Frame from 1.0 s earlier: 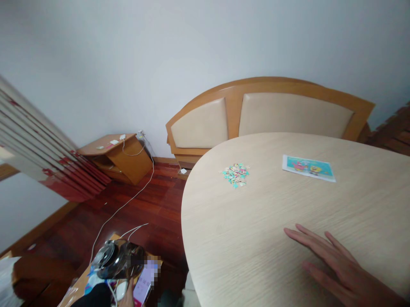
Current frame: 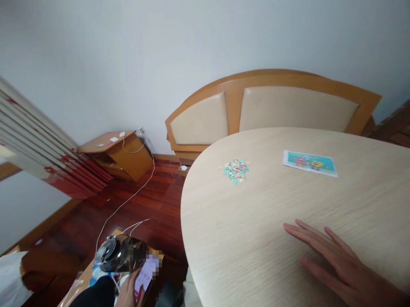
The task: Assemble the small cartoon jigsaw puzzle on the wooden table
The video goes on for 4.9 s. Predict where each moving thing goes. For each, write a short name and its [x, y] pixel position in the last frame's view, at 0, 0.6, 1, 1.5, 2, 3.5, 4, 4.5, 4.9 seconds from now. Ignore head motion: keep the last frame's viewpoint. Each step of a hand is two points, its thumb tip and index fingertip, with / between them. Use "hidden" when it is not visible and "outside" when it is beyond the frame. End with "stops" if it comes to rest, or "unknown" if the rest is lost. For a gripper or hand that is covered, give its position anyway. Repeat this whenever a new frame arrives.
right hand: [302, 262]/[287, 231] [289, 251]/[282, 222] [293, 218]/[299, 196] [288, 182]/[297, 168] [320, 198]/[321, 183] unknown

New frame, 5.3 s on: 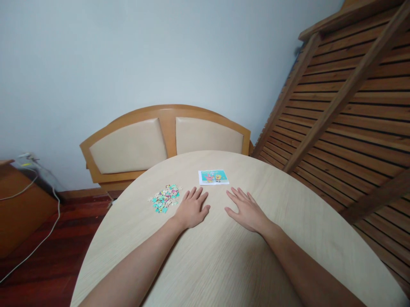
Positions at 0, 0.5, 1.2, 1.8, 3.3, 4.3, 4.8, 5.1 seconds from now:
pile of small colorful jigsaw pieces: [165, 199] [165, 199] [170, 192] [196, 199] [213, 205] stops
left hand: [208, 207]/[208, 194] [207, 205]/[207, 194] [181, 189]/[171, 182] [201, 201]/[201, 191] [210, 205]/[211, 199] [212, 209]/[214, 201] [215, 210]/[218, 208] [215, 214]/[220, 212]

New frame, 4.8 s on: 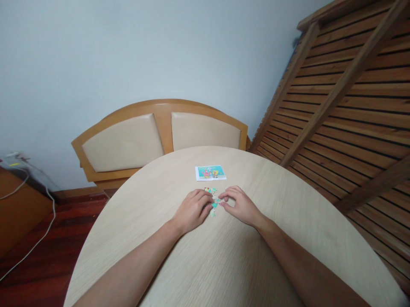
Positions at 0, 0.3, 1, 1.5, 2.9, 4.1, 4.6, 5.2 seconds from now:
left hand: [212, 206]/[215, 203] [212, 210]/[217, 208] [212, 209]/[217, 207] [195, 192]/[199, 190] [196, 193]/[201, 193] [202, 196]/[207, 193] [201, 196]/[205, 196] [204, 199]/[208, 199]
right hand: [222, 202]/[218, 199] [220, 201]/[216, 197] [223, 193]/[220, 192] [225, 194]/[220, 192] [219, 193]/[216, 194] [216, 200]/[210, 194] [219, 201]/[215, 202] [220, 202]/[212, 200]

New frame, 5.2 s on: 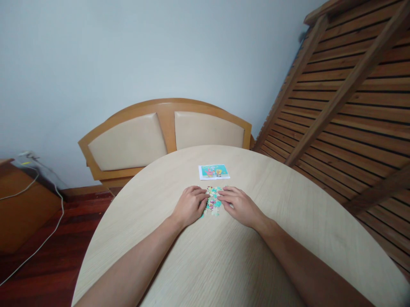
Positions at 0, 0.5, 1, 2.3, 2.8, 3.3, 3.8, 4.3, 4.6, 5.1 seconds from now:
left hand: [207, 199]/[212, 198] [206, 198]/[211, 194] [206, 197]/[208, 190] [213, 204]/[218, 198] [201, 191]/[200, 188] [203, 193]/[201, 189] [208, 197]/[207, 190] [210, 202]/[215, 196] [212, 205]/[218, 200] [211, 206]/[218, 201]
right hand: [224, 201]/[216, 199] [225, 202]/[216, 198] [225, 200]/[218, 191] [225, 201]/[218, 192] [223, 202]/[219, 187] [222, 199]/[218, 190] [227, 193]/[224, 187] [228, 195]/[226, 193] [231, 195]/[227, 192] [226, 195]/[224, 194]

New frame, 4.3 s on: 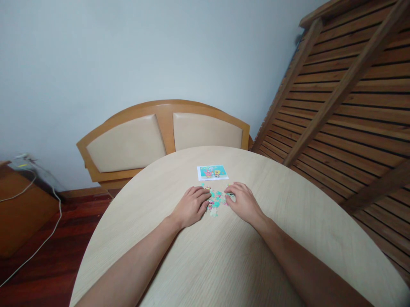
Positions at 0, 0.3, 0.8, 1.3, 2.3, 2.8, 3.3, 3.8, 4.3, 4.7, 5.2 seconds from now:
left hand: [209, 202]/[214, 196] [211, 205]/[216, 200] [210, 206]/[217, 202] [211, 206]/[216, 201] [211, 204]/[214, 200] [211, 203]/[214, 200] [209, 204]/[214, 202] [209, 204]/[215, 201] [208, 196]/[208, 195] [206, 195]/[207, 194] [198, 192]/[201, 190]
right hand: [227, 195]/[224, 193] [229, 195]/[225, 193] [225, 195]/[223, 194] [227, 191]/[224, 191] [218, 203]/[212, 196] [218, 199]/[217, 192] [216, 200]/[213, 194] [216, 203]/[209, 196] [215, 203]/[206, 194] [215, 204]/[204, 195] [217, 200]/[213, 190]

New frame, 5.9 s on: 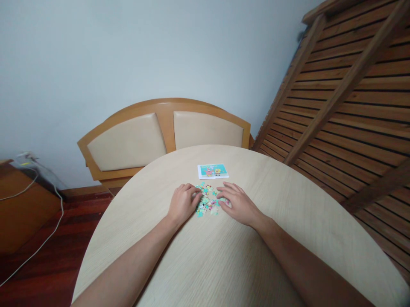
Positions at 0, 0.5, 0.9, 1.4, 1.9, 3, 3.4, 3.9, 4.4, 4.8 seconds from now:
left hand: [200, 194]/[201, 193] [213, 206]/[212, 201] [210, 202]/[211, 200] [203, 194]/[205, 195] [197, 190]/[198, 191] [201, 201]/[201, 203] [192, 193]/[193, 197] [202, 201]/[201, 201] [204, 204]/[203, 205] [206, 204]/[203, 207]
right hand: [221, 202]/[217, 199] [222, 199]/[216, 197] [222, 199]/[217, 196] [217, 204]/[211, 201] [219, 198]/[217, 197] [221, 202]/[218, 201] [223, 197]/[222, 200] [217, 211]/[212, 207] [221, 196]/[217, 197] [226, 191]/[220, 192]

